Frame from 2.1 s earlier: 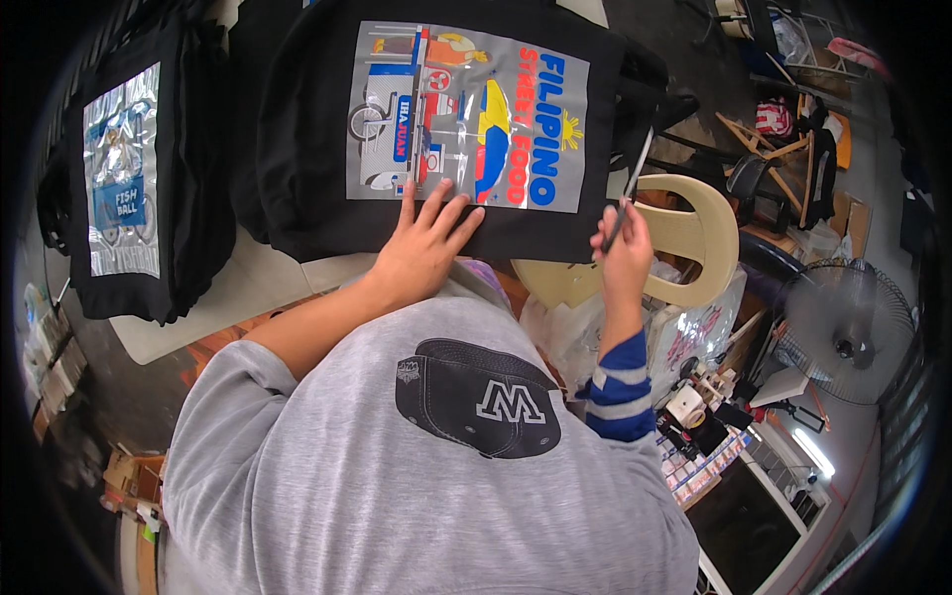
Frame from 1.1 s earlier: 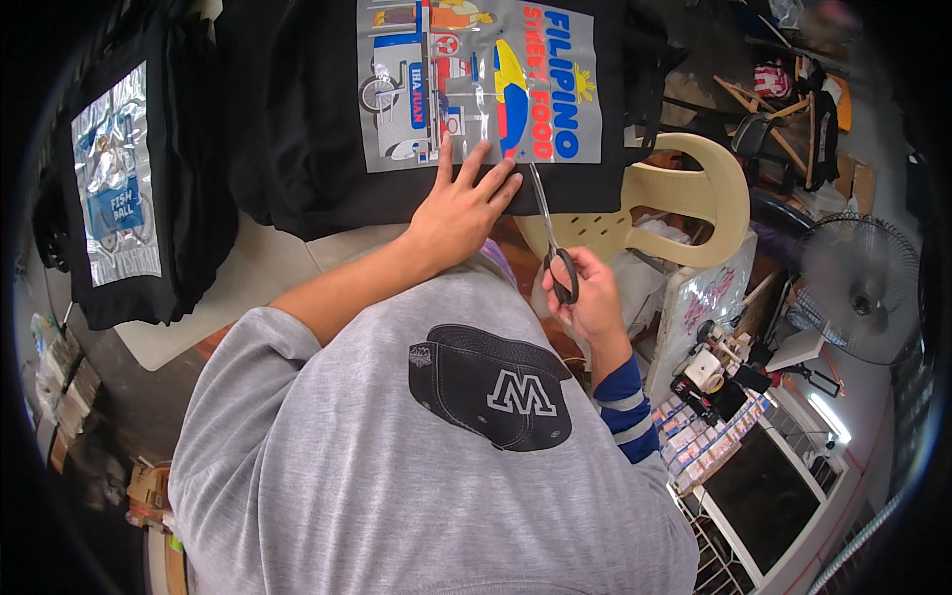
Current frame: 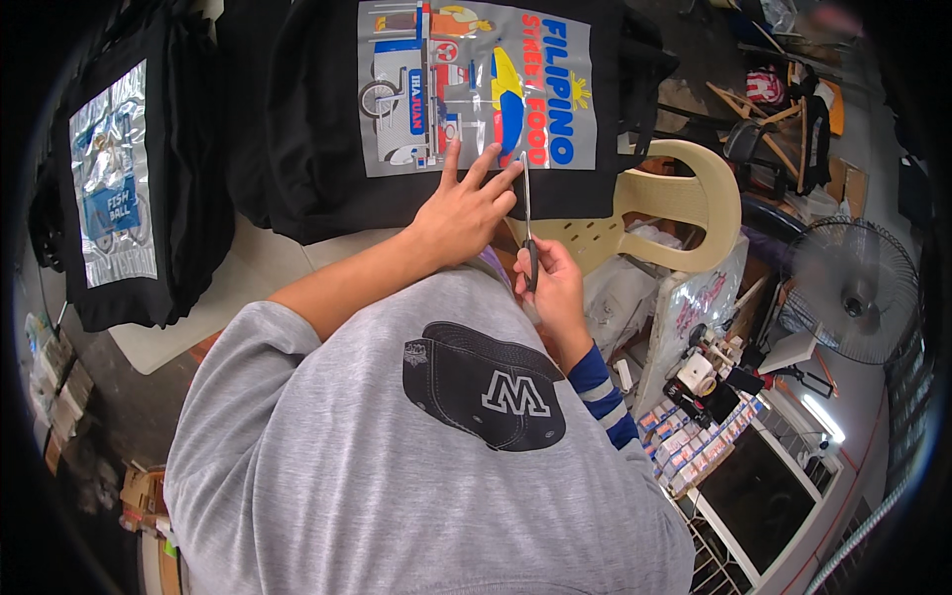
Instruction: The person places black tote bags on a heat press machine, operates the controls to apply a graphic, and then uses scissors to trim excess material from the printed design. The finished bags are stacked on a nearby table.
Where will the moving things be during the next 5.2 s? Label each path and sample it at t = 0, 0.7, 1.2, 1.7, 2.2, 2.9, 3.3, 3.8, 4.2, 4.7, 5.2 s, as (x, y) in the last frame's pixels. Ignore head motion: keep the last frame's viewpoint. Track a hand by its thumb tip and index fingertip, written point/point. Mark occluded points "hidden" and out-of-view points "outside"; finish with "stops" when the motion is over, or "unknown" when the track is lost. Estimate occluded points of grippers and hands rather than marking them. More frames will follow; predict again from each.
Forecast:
black-handled scissors: (528, 235) (538, 209) (541, 197) (537, 186) (528, 173) (534, 164) (535, 137) (525, 77) (671, 130) (718, 240) (682, 160)
strip of clear transfer film: hidden hidden hidden hidden hidden hidden hidden (494, 58) (696, 91) (775, 241) hidden
left hand: (491, 218)/(497, 199) (499, 215)/(499, 202) (499, 216)/(502, 200) (494, 218)/(500, 200) (489, 216)/(492, 202) (489, 221)/(493, 208) (489, 219)/(492, 202) (488, 219)/(490, 207) (487, 219)/(496, 187) (504, 221)/(514, 214) (511, 263)/(505, 254)
right hand: (524, 251)/(525, 240) (536, 225)/(535, 224) (537, 214)/(539, 213) (532, 199)/(532, 201) (522, 187)/(520, 186) (531, 179)/(531, 176) (534, 153)/(530, 152) (517, 87)/(519, 90) (649, 128)/(665, 123) (717, 268)/(716, 234) unknown

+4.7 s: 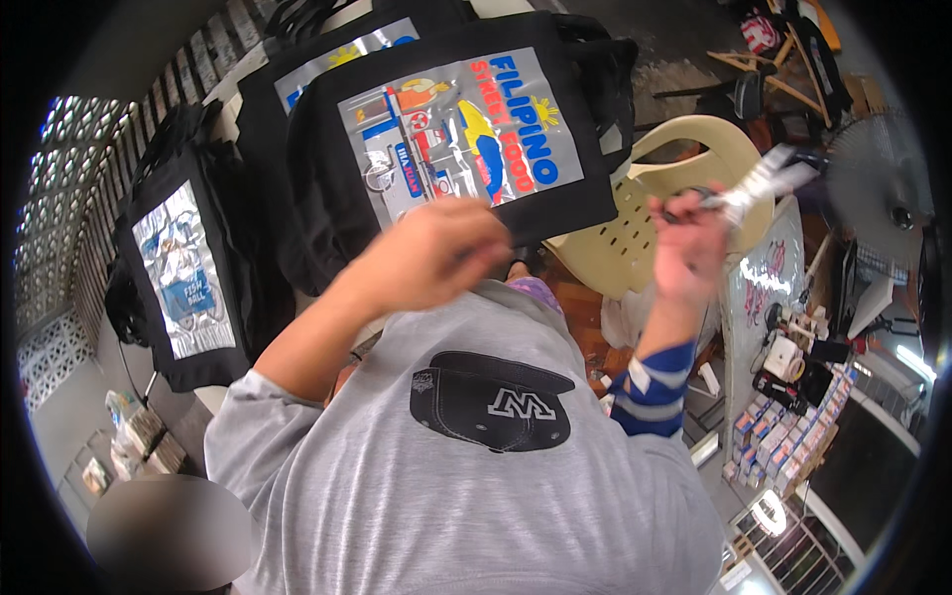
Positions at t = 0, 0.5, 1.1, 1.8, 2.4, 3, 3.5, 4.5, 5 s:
black-handled scissors: (714, 201) (656, 136) (597, 85) (577, 103) (571, 97) (419, 91) (438, 86) (426, 232) (420, 261)
black Filipino Street Food tote bag: (451, 143) (451, 143) (446, 140) (442, 146) (469, 121) (321, 64) (329, 208) stops
stack of Filipino Street Food tote bags: (335, 67) (335, 67) (335, 67) (318, 68) (304, 69) (114, 269) (180, 313) (170, 309) (170, 309)
left hand: (481, 248)/(488, 240) (529, 287)/(524, 280) (301, 215)/(278, 226) (308, 224)/(330, 224) (276, 153)/(280, 120) (74, 381)/(72, 367) (179, 410)/(179, 412) (420, 206)/(430, 211) (414, 240)/(425, 243)

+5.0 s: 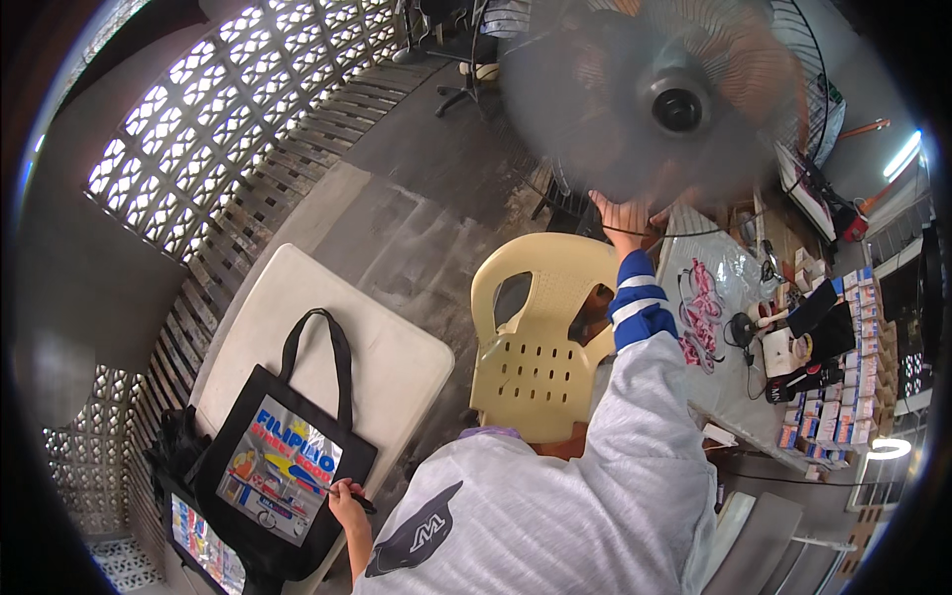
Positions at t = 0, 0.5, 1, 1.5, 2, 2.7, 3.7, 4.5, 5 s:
black-handled scissors: (350, 494) (345, 492) (335, 468) (340, 467) (345, 461) (331, 375) (392, 442) (400, 441) (394, 436)
black Filipino Street Food tote bag: (277, 473) (277, 473) (277, 473) (277, 473) (277, 473) (284, 477) (297, 395) stops
black electric stand fan: (666, 104) (666, 104) (664, 84) (666, 106) (639, 127) (646, 120) stops
left hand: (339, 481)/(348, 481) (337, 481)/(346, 482) (336, 465)/(343, 465) (342, 464)/(350, 463) (341, 456)/(352, 454) (331, 420)/(302, 422) (352, 446)/(341, 427) stops
right hand: (595, 192)/(618, 185) (593, 212)/(633, 204) outside outside (334, 128)/(331, 78) (345, 394)/(332, 381) (400, 460)/(395, 440) (408, 454)/(401, 443) (400, 448)/(396, 437)

